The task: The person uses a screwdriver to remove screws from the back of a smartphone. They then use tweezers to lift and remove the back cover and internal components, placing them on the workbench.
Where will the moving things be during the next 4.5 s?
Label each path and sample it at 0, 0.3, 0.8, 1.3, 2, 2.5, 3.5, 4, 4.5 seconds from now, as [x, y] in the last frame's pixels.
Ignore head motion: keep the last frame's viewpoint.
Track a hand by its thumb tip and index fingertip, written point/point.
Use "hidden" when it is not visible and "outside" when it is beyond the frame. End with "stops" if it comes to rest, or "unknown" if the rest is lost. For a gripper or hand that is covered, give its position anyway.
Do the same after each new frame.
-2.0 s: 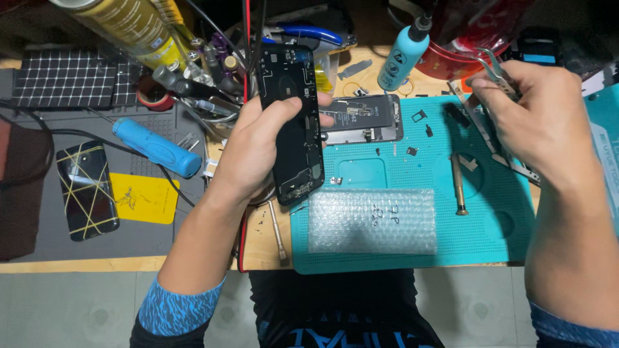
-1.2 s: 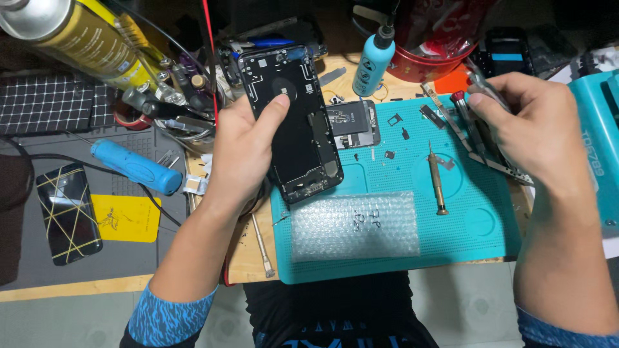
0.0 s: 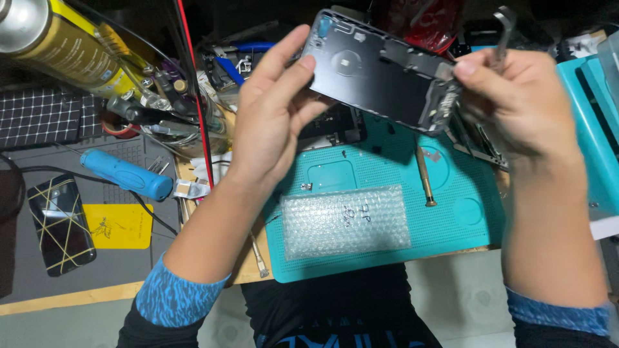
black phone back housing: [382, 72] [440, 46] [447, 52] [445, 60] [433, 74] [411, 111] [340, 123] [355, 201] [349, 223]
curved metal tweezers: [501, 43] [576, 27] [571, 43] [569, 45] [550, 50] [527, 48] [404, 72] [409, 125] [409, 143]
phone logic board: hidden hidden hidden hidden hidden hidden [308, 79] [315, 85] [322, 97]
left hand: [303, 63]/[307, 32] [320, 111]/[305, 63] [314, 147]/[324, 98] [315, 143]/[328, 96] [306, 113]/[310, 106] [301, 108]/[306, 85] [304, 88]/[314, 77] [307, 90]/[319, 84] [317, 100]/[330, 90]
right hand: [463, 66]/[460, 78] [533, 36]/[527, 56] [540, 39]/[534, 54] [539, 49]/[533, 53] [526, 53]/[520, 60] [491, 61]/[482, 76] [385, 81]/[389, 95] [394, 141]/[394, 149] [392, 161]/[399, 160]

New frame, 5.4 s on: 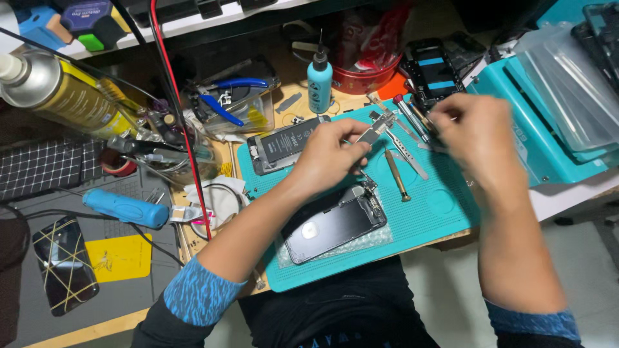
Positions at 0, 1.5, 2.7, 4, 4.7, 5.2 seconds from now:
phone logic board: [371, 135] [300, 140] [310, 140] [318, 135] [288, 141] [287, 151]
small cleaning brush with clear handle: hidden [326, 139] [338, 103] [345, 126] [338, 143] [336, 139]
left hand: [367, 146]/[373, 136] [298, 166]/[295, 132] [308, 153]/[313, 142] [316, 151]/[319, 141] [293, 145]/[296, 136] [291, 148]/[298, 139]
right hand: [436, 115]/[436, 108] [340, 141]/[335, 137] [353, 107]/[343, 99] [352, 133]/[346, 120] [340, 154]/[340, 142] [337, 147]/[337, 138]

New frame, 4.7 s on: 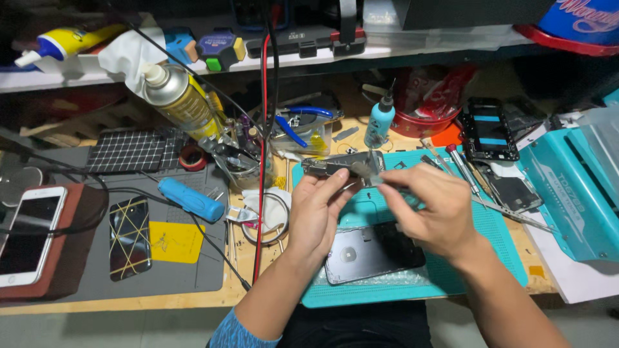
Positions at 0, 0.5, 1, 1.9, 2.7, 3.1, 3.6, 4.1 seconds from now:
phone logic board: [337, 167] [334, 176] [326, 179] [330, 181] [343, 185] [357, 178] [357, 159] [358, 167]
small cleaning brush with clear handle: [385, 178] [383, 174] [372, 175] [390, 179] [386, 197] [389, 168] [404, 142] [401, 150]
left hand: [341, 171]/[344, 164] [339, 174]/[346, 167] [332, 179]/[341, 169] [338, 182]/[342, 169] [338, 184]/[340, 171] [342, 173]/[342, 162] [348, 173]/[356, 158] [351, 175]/[359, 152]
right hand: [385, 188]/[387, 177] [383, 181]/[385, 173] [380, 184]/[379, 177] [391, 185]/[393, 176] [395, 202]/[394, 195] [398, 174]/[400, 165] [405, 145]/[408, 139] [389, 161]/[393, 146]

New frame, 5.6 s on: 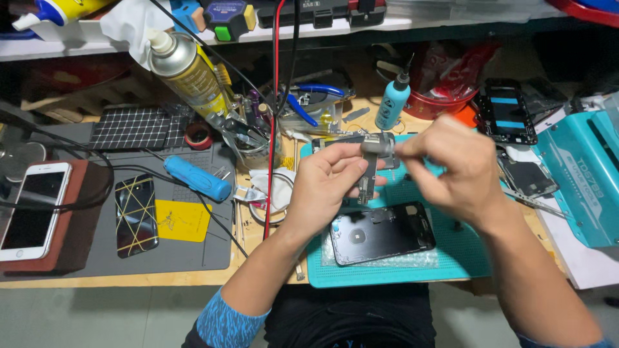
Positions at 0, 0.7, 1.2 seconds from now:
left hand: [363, 161]/[374, 149] [365, 169]/[374, 149] [361, 158]/[369, 137]

